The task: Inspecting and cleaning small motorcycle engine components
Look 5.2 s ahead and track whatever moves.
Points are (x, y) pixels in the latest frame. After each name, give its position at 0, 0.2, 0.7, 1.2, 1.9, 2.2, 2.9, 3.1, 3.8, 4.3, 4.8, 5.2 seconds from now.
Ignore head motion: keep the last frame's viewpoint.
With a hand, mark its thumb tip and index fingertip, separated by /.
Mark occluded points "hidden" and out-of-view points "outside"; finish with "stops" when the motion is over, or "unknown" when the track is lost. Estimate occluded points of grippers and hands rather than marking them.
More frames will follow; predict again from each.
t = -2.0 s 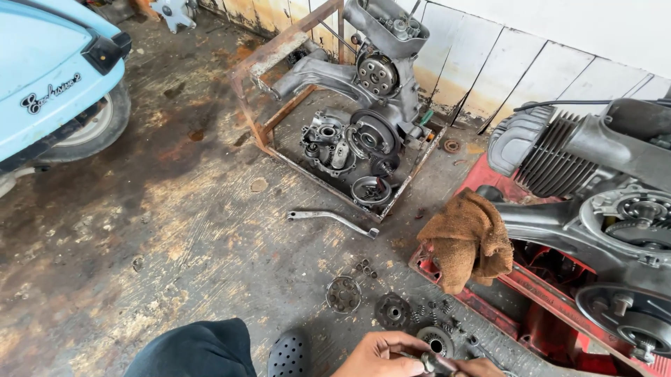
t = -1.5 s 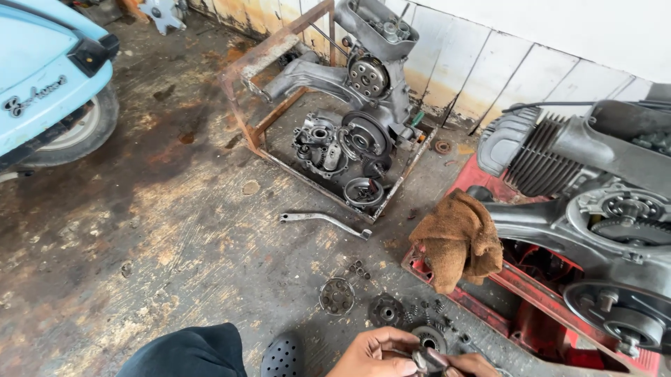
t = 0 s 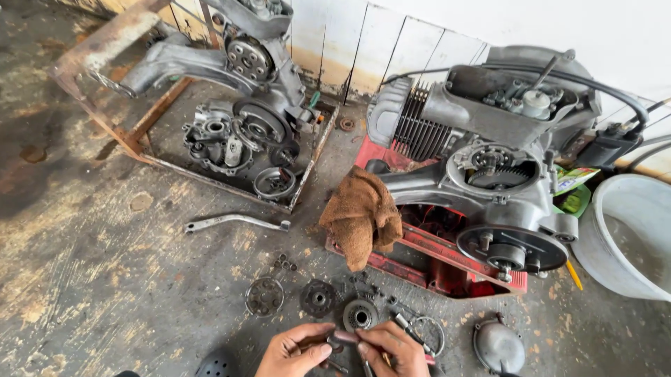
pink-handled cleaning brush: (350, 337) (346, 340) (346, 344) (340, 353) (348, 341) (354, 339) (361, 333) (358, 342) (362, 340) (363, 340) (366, 338) (357, 349)
small metal spring cup: (334, 342) (340, 354) (337, 349) (336, 343) (334, 349) (332, 340) (341, 347) (341, 346) (344, 343) (349, 353) (338, 341) (332, 334)
left hand: (326, 352)/(332, 329) (331, 363)/(341, 343) (328, 355)/(334, 331) (325, 353)/(332, 330) (328, 352)/(334, 332) (326, 344)/(330, 329) (339, 360)/(334, 342) (339, 359)/(334, 340) (339, 356)/(342, 334) (341, 363)/(345, 334) (330, 355)/(338, 332) (326, 343)/(330, 326)
right hand: (363, 349)/(358, 336) (359, 350)/(355, 339) (359, 354)/(354, 342) (353, 362)/(349, 349) (363, 351)/(359, 339) (367, 352)/(362, 339) (373, 348)/(364, 332) (366, 361)/(365, 350) (370, 354)/(369, 341) (374, 351)/(372, 340) (371, 358)/(371, 341) (363, 364)/(360, 349)

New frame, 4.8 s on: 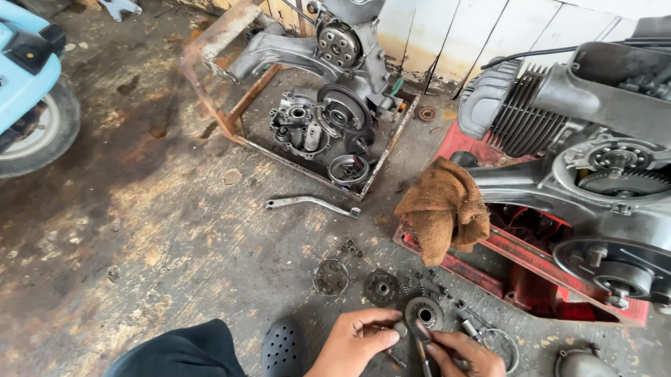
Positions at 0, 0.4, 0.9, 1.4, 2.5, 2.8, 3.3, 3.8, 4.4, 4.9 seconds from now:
pink-handled cleaning brush: (426, 332) (417, 341) (419, 332) (425, 326) (410, 338) (403, 343) (407, 338) (418, 328) (425, 325) (431, 336)
small metal spring cup: (399, 329) (392, 321) (389, 327) (385, 332) (388, 336) (394, 335) (396, 334) (402, 333) (399, 323) (402, 322)
left hand: (391, 340)/(399, 320) (386, 329)/(390, 313) (380, 335)/(385, 319) (376, 339)/(382, 324) (382, 348)/(392, 324) (387, 345)/(396, 326) (391, 349)/(397, 327) (395, 346)/(401, 316) (393, 338)/(396, 294) (392, 337)/(404, 298)
right hand: (430, 352)/(432, 335) (422, 357)/(420, 342) (424, 346)/(425, 333) (431, 342)/(431, 329) (420, 351)/(422, 345) (412, 354)/(418, 347) (421, 353)/(424, 340) (432, 347)/(432, 335) (432, 347)/(433, 336) (434, 352)/(432, 336)

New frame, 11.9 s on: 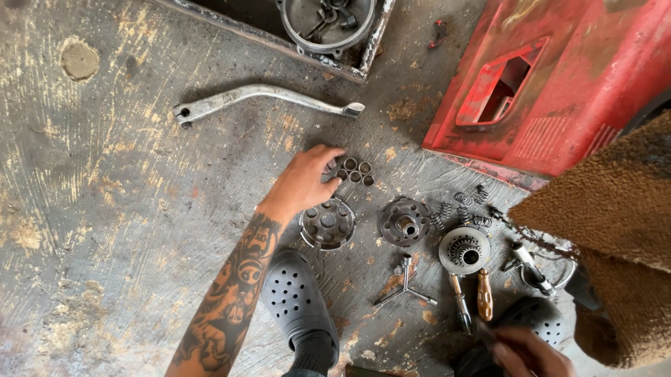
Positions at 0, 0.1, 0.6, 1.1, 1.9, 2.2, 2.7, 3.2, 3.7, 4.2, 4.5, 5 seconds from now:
pink-handled cleaning brush: (489, 335) (466, 297) (409, 193) (400, 190) stops
left hand: (337, 181)/(344, 150) (339, 181)/(346, 152) (338, 185)/(343, 158) (339, 180)/(345, 160) (340, 181)/(346, 161) (337, 181)/(343, 159) (336, 185)/(345, 157) (336, 185)/(344, 158) (334, 183)/(343, 157) (339, 189)/(346, 152) (348, 190)/(351, 150) (351, 189)/(352, 149)
right hand: (494, 341)/(488, 328) (474, 311)/(466, 298) (404, 172)/(400, 171) (396, 166)/(393, 165) (394, 164)/(391, 164) (400, 166)/(399, 167) (397, 171)/(396, 171) (398, 171)/(396, 171) (398, 170)/(397, 170) (402, 165)/(401, 165) (398, 167)/(397, 167) (399, 172)/(397, 173)

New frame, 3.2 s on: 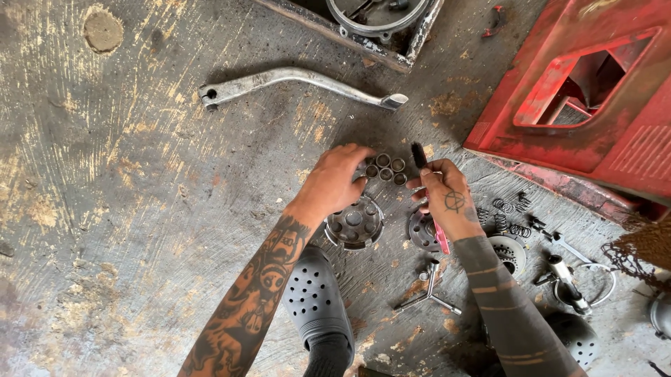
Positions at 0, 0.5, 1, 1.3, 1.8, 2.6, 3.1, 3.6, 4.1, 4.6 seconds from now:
pink-handled cleaning brush: (428, 193) (429, 191) (433, 187) (429, 187) (428, 190) (427, 194) (430, 194) (431, 195) (435, 195) (433, 164)
left hand: (360, 184)/(370, 156) (358, 181)/(369, 154) (363, 187)/(372, 149) (372, 189)/(377, 147) (374, 188)/(378, 146) (363, 184)/(374, 135) (363, 183)/(375, 135) (362, 183)/(375, 135) (364, 184)/(376, 135) (372, 190)/(382, 136)

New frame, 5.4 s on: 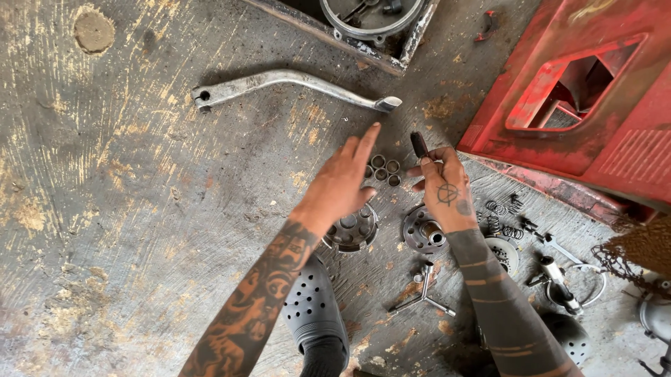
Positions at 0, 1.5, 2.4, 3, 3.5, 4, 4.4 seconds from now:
pink-handled cleaning brush: (423, 155) (501, 278) outside outside outside outside hidden
small metal spring cup: hidden (210, 257) hidden hidden (426, 322) outside outside
left hand: (367, 188)/(375, 120) (232, 265)/(212, 236) (414, 363)/(429, 326) (409, 267)/(409, 255) (430, 337)/(430, 319) outside unknown
right hand: (427, 160)/(425, 159) (514, 297)/(512, 280) outside outside outside outside unknown

